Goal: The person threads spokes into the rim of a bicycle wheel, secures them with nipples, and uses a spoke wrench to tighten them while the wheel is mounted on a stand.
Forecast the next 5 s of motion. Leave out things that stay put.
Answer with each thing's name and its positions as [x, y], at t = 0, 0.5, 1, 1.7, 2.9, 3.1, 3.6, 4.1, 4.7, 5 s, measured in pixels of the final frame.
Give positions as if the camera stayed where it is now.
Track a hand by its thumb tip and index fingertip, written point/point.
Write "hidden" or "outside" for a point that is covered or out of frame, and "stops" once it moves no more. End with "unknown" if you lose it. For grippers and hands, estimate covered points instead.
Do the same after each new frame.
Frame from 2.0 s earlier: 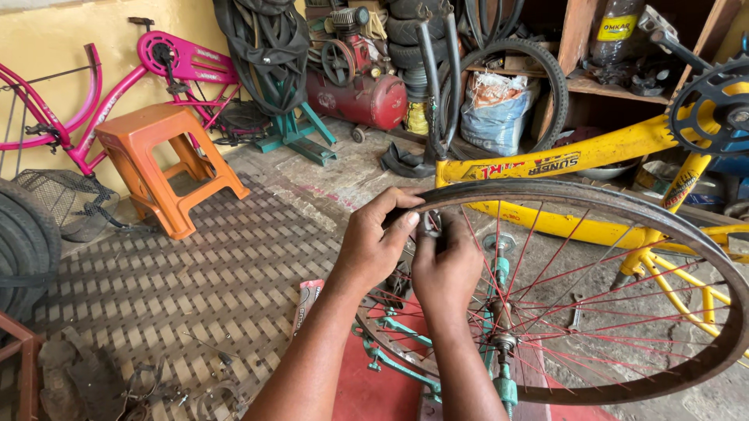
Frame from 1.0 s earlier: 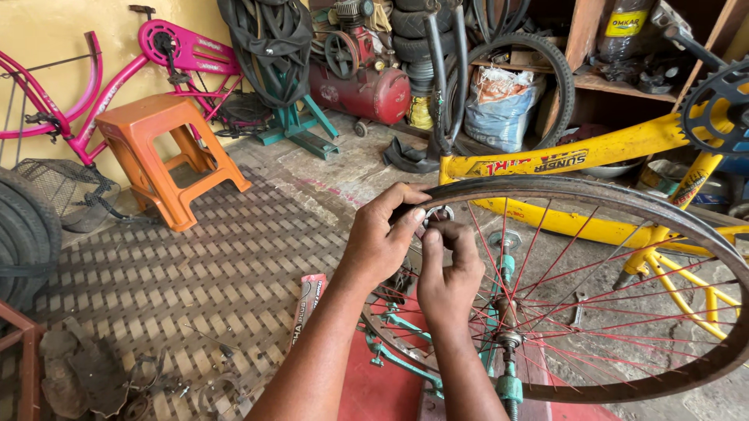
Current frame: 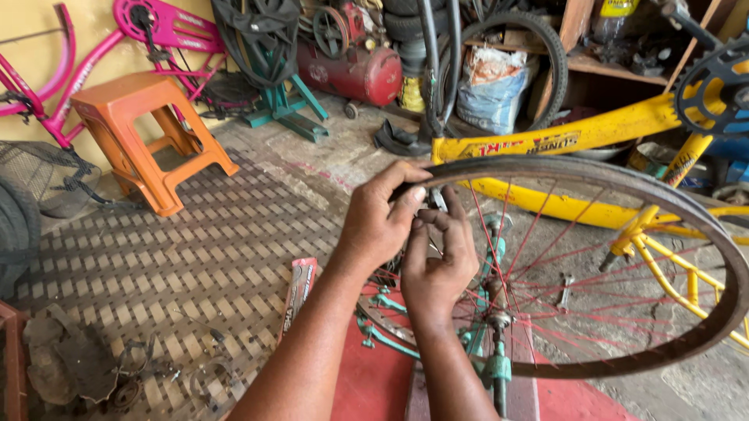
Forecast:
right hand: [427, 220]/[428, 217] [426, 206]/[457, 178] [427, 208]/[459, 184] [432, 199]/[445, 173] [435, 209]/[459, 185] [437, 208]/[443, 200] [421, 206]/[452, 176] [430, 209]/[458, 188] [424, 209]/[456, 181] [437, 210]/[439, 202]

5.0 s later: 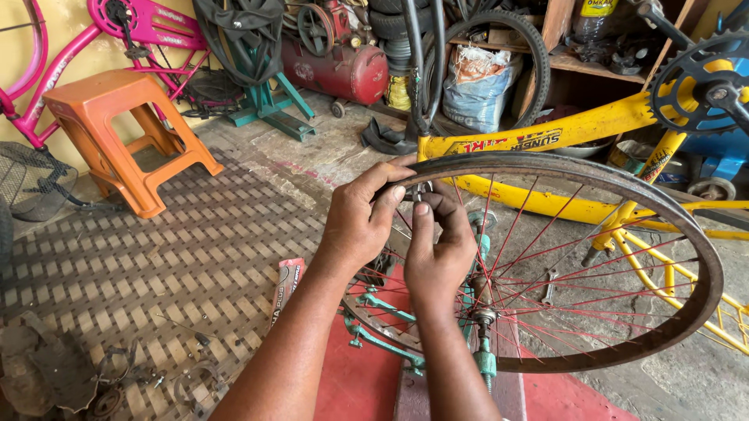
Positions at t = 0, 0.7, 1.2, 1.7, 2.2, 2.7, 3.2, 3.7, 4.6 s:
round silver spoke wrench: [423, 193] [426, 192] [420, 195] [422, 198] [418, 199] [427, 209] [432, 197] stops
right hand: [423, 207]/[425, 199] [410, 201]/[439, 171] [419, 210]/[425, 198] [408, 193]/[425, 166] [416, 210]/[431, 195] [431, 220]/[440, 214] [432, 210]/[439, 207] [424, 204]/[446, 183] [411, 208]/[423, 209]

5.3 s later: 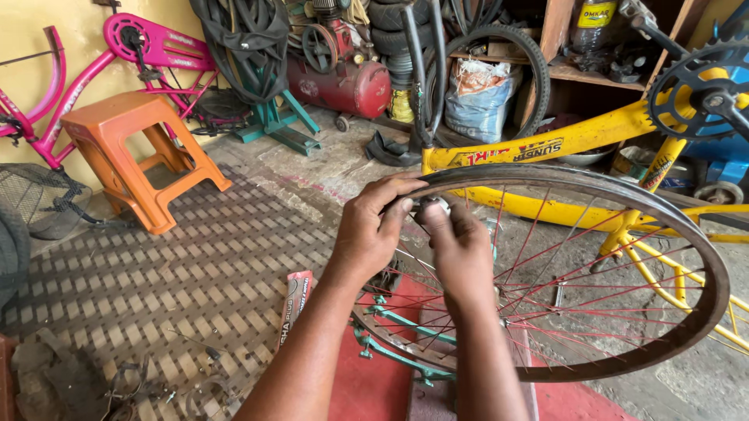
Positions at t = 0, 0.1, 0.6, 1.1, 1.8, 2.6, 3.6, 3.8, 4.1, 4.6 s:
round silver spoke wrench: [432, 208] [432, 210] [436, 210] [434, 206] [455, 209] [436, 207] [436, 206] [432, 205] [428, 206] [434, 206]
right hand: [431, 211]/[428, 197] [446, 204]/[431, 208] [433, 204]/[443, 211] [448, 214]/[448, 209] [462, 218]/[465, 202] [424, 220]/[436, 212] [447, 200]/[427, 208] [436, 212]/[437, 194] [431, 216]/[434, 194] [419, 214]/[453, 192]

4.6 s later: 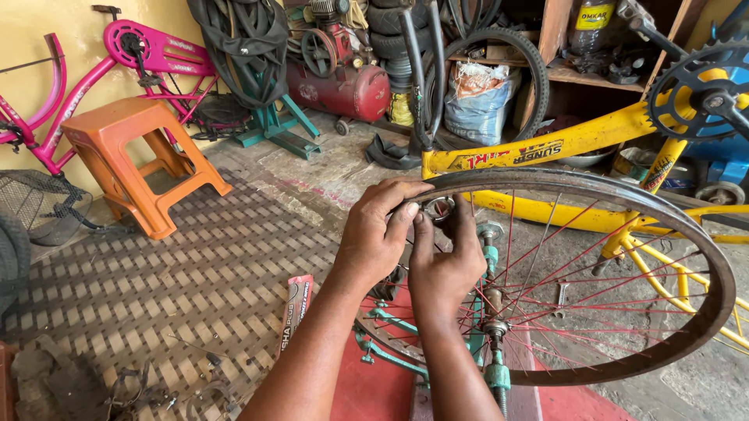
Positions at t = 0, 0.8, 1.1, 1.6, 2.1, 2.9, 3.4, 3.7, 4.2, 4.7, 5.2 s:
round silver spoke wrench: [439, 208] [466, 217] [448, 213] [442, 211] [441, 213] [436, 214] [429, 221] [433, 213] [451, 215] [460, 212] [449, 209]
left hand: [410, 205]/[424, 185] [412, 205]/[416, 191] [413, 204]/[428, 181] [408, 208]/[429, 184] [410, 210]/[430, 185] [405, 214]/[424, 191] [404, 212]/[422, 189] [405, 215]/[425, 193] [402, 212]/[421, 189] [426, 205]/[442, 180] [424, 204]/[442, 182]
right hand: [424, 216]/[458, 194] [447, 220]/[485, 198] [432, 222]/[456, 197] [446, 220]/[437, 201] [456, 207]/[429, 217] [455, 198]/[435, 215] [450, 217]/[431, 219] [454, 199]/[437, 218] [454, 216]/[453, 216] [449, 223]/[463, 214] [445, 217]/[472, 199]

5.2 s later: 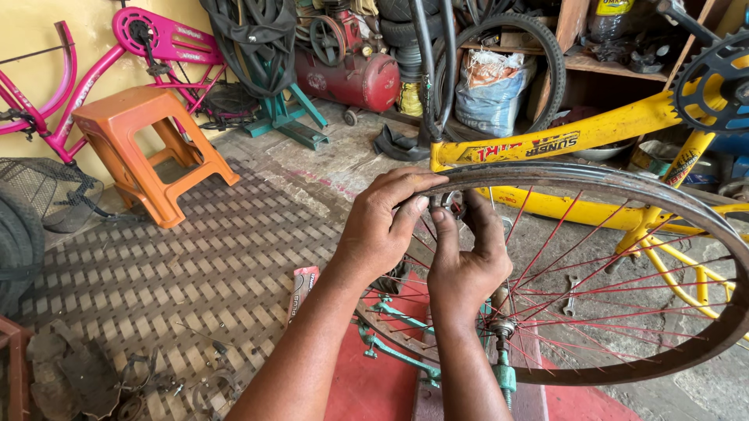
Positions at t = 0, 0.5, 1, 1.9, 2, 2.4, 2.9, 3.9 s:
round silver spoke wrench: [447, 203] [447, 202] [438, 207] [444, 201] [443, 201] hidden hidden [431, 204]
left hand: [421, 198]/[439, 176] [415, 200]/[433, 177] [413, 202]/[431, 180] [420, 200]/[413, 163] [426, 197]/[421, 172] [456, 200]/[436, 182] [433, 190]/[426, 175] [409, 198]/[418, 182]
right hand: [443, 212]/[471, 193] [454, 203]/[448, 188] [458, 187]/[439, 203] [460, 208]/[452, 191] [455, 205]/[447, 185] [454, 203]/[446, 191] [419, 225]/[428, 216] [442, 205]/[448, 189]

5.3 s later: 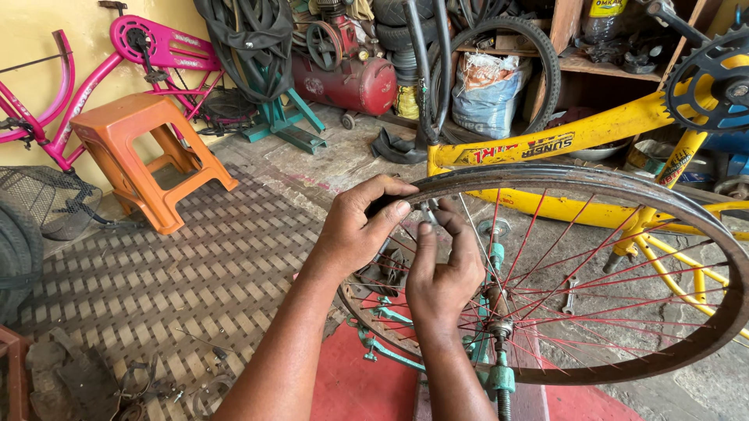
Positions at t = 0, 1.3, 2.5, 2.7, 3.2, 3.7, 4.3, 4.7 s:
bicycle wheel with red spokes: [541, 277] [538, 278] [528, 271] [528, 276] [530, 274] [531, 276] [520, 278] [514, 276]
round silver spoke wrench: [428, 212] [447, 202] [424, 252] [440, 255] [464, 221] [449, 221] [458, 224] [462, 222]
left hand: [405, 205]/[412, 192] [402, 195]/[414, 187] [414, 204]/[431, 180] [415, 206]/[437, 182] [418, 200]/[426, 180] [413, 185]/[426, 176] [427, 184]/[427, 185] [429, 194]/[430, 184]
right hand: [428, 225]/[439, 213] [423, 201]/[426, 211] [413, 251]/[418, 244] [425, 250]/[429, 238] [440, 221]/[442, 203] [422, 230]/[430, 199] [431, 231]/[433, 202] [439, 227]/[436, 199]

